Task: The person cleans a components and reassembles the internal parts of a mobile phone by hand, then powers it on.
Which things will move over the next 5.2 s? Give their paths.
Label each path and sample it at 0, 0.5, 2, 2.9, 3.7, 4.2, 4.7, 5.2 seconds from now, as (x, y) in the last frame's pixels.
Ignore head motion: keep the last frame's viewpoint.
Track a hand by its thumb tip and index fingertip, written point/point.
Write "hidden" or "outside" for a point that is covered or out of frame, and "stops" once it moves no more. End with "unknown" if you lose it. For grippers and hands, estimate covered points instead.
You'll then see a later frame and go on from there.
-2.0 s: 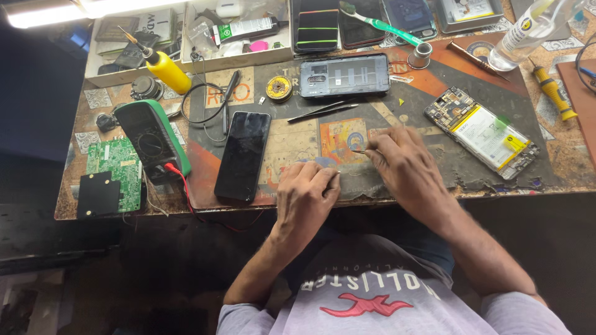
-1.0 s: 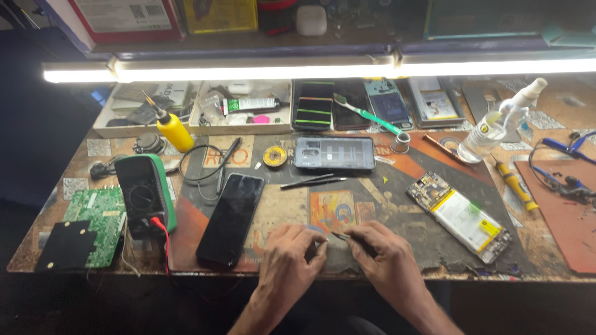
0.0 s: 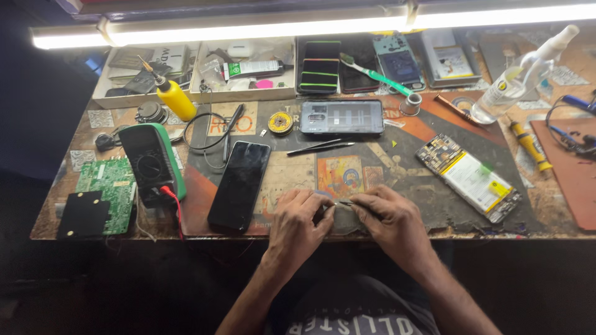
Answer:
left hand: (331, 210)/(328, 205) (331, 211)/(329, 205) (329, 216)/(325, 206) (328, 217)/(325, 209) (329, 225)/(329, 207) stops
right hand: (356, 209)/(352, 197) (357, 210)/(352, 197) (348, 214)/(351, 207) (344, 217)/(344, 210) (342, 217)/(344, 209) (343, 217)/(345, 210) (342, 219)/(344, 206) (338, 222)/(341, 206)

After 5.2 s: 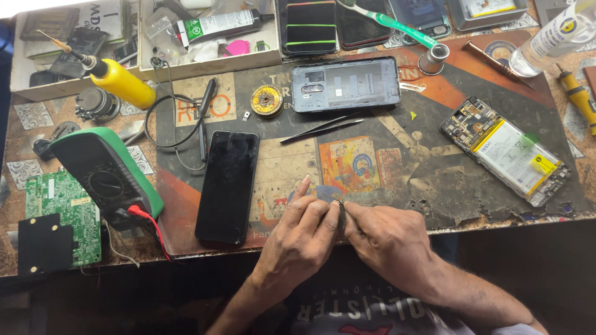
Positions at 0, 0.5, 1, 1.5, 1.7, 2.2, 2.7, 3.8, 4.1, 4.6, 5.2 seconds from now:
thin metal blade: (341, 205) (334, 202) (336, 202) (336, 201) (334, 199) (374, 178) (392, 201) stops
tiny phone side button: (336, 202) (333, 202) (336, 201) (336, 202) (335, 201) (337, 202) (334, 203) (346, 198) (346, 198) (375, 175) (401, 135)
left hand: (333, 225)/(335, 202) (328, 227)/(334, 203) (330, 228)/(333, 202) (330, 230)/(334, 201) (328, 230)/(334, 203) (330, 217)/(332, 201) (330, 215)/(329, 203) (345, 208)/(339, 200) (343, 204)/(337, 204) (332, 195)/(328, 184) (336, 194)/(326, 179)
right hand: (344, 222)/(346, 203) (346, 231)/(344, 203) (351, 239)/(346, 205) (352, 239)/(346, 204) (348, 236)/(344, 204) (381, 184)/(384, 171) (355, 215)/(340, 195) (350, 204)/(353, 193) (349, 205)/(350, 194) (385, 175)/(375, 174) (412, 141)/(407, 135)

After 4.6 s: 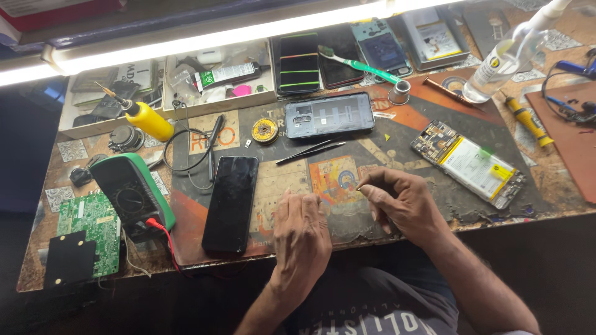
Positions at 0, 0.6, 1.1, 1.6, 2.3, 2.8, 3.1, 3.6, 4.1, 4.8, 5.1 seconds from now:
dark phone back cover: (330, 115) (330, 115) (330, 115) (330, 115) (341, 91) (323, 109) (322, 122) (333, 204) (363, 238) stops
tiny phone side button: (359, 188) (378, 153) (388, 159) hidden hidden hidden hidden hidden hidden hidden hidden
left hand: (321, 206)/(317, 197) (324, 204)/(315, 192) (318, 189)/(307, 172) (288, 226)/(291, 208) (401, 305)/(400, 295) (290, 197)/(285, 167) (286, 145)/(288, 112) (298, 226)/(300, 205) (319, 259)/(323, 238) stops
right hand: (367, 187)/(359, 188) (387, 157)/(383, 154) (394, 159)/(392, 161) (383, 158)/(386, 148) (382, 107)/(382, 108) (360, 130)/(354, 125) (375, 145)/(360, 133) (395, 241)/(380, 225) (351, 217)/(353, 208) (352, 228)/(346, 218) (352, 220)/(345, 214)

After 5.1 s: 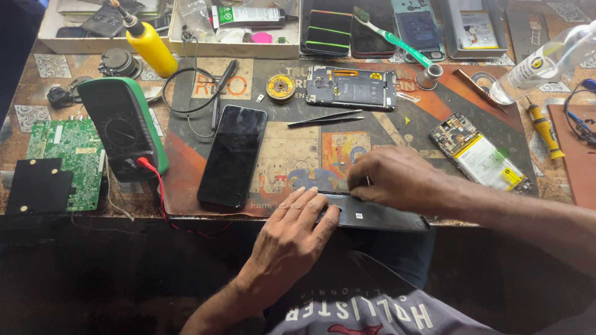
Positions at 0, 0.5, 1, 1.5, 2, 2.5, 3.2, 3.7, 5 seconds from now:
dark phone back cover: (371, 212) (365, 216) (365, 218) (361, 220) (360, 223) (360, 223) (359, 229) (364, 222) (365, 221)
left hand: (326, 225)/(332, 207) (329, 227)/(333, 210) (326, 228)/(331, 208) (327, 226)/(332, 208) (329, 227)/(333, 209) (329, 226)/(332, 208) (327, 230)/(350, 198) (329, 223)/(342, 196) (324, 208)/(332, 197)
right hand: (359, 194)/(351, 187) (354, 191)/(351, 190) (356, 193)/(348, 185) (358, 191)/(349, 184) (357, 193)/(351, 189) (359, 194)/(357, 191) (358, 195)/(358, 188) (360, 192)/(358, 187) (352, 178)/(350, 177)

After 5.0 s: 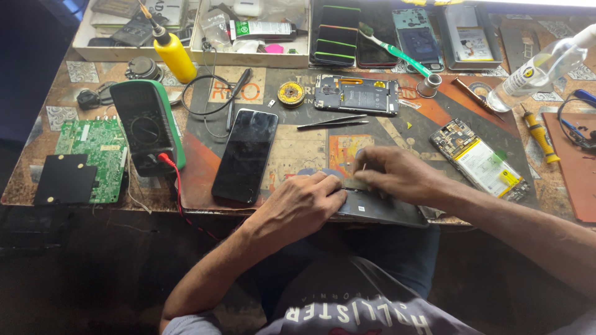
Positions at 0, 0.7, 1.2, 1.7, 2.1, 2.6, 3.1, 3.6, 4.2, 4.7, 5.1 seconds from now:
thin metal blade: hidden hidden hidden (379, 177) (367, 193) (365, 195) (363, 196) (362, 197) stops
left hand: (330, 203)/(338, 194) (329, 215)/(346, 198) (332, 213)/(338, 199) (330, 213)/(343, 196) (332, 213)/(350, 192) (332, 205)/(352, 191) (332, 205)/(351, 190) (333, 206)/(354, 191) (333, 204)/(353, 191) (333, 207)/(350, 194) (331, 209)/(347, 197)
right hand: (357, 177)/(355, 177) (385, 186)/(392, 178) (387, 186)/(392, 180) (386, 184)/(378, 172) (377, 199)/(374, 189) (376, 204)/(370, 192) (374, 201)/(367, 189) (373, 201)/(366, 189) (370, 199)/(368, 192) (371, 198)/(369, 197) (371, 201)/(368, 200)

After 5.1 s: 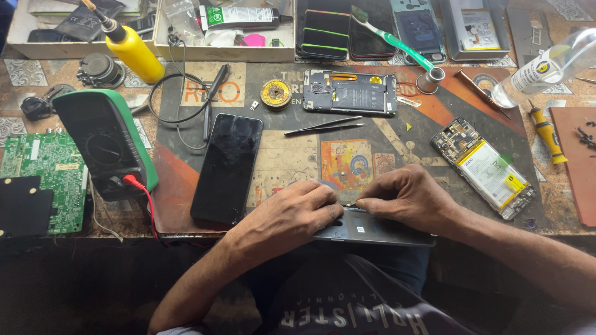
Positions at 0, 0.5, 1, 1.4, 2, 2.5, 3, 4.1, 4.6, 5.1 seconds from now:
thin metal blade: (353, 205) (357, 201) (358, 200) (358, 199) (379, 205) (370, 205) (358, 213) (350, 216) stops
left hand: (322, 221)/(340, 207) (321, 223)/(339, 209) (320, 221)/(338, 205) (320, 221)/(338, 205) (327, 229)/(336, 212) (321, 227)/(334, 211) (324, 229)/(336, 210) (325, 230)/(339, 210) stops
right hand: (365, 206)/(362, 204) (365, 198)/(365, 202) (366, 198)/(367, 204) (367, 197)/(368, 204) (395, 208)/(390, 204) (386, 206)/(379, 204) (369, 217)/(359, 211) (360, 218)/(353, 214) (360, 215)/(355, 211) (359, 214)/(355, 209)

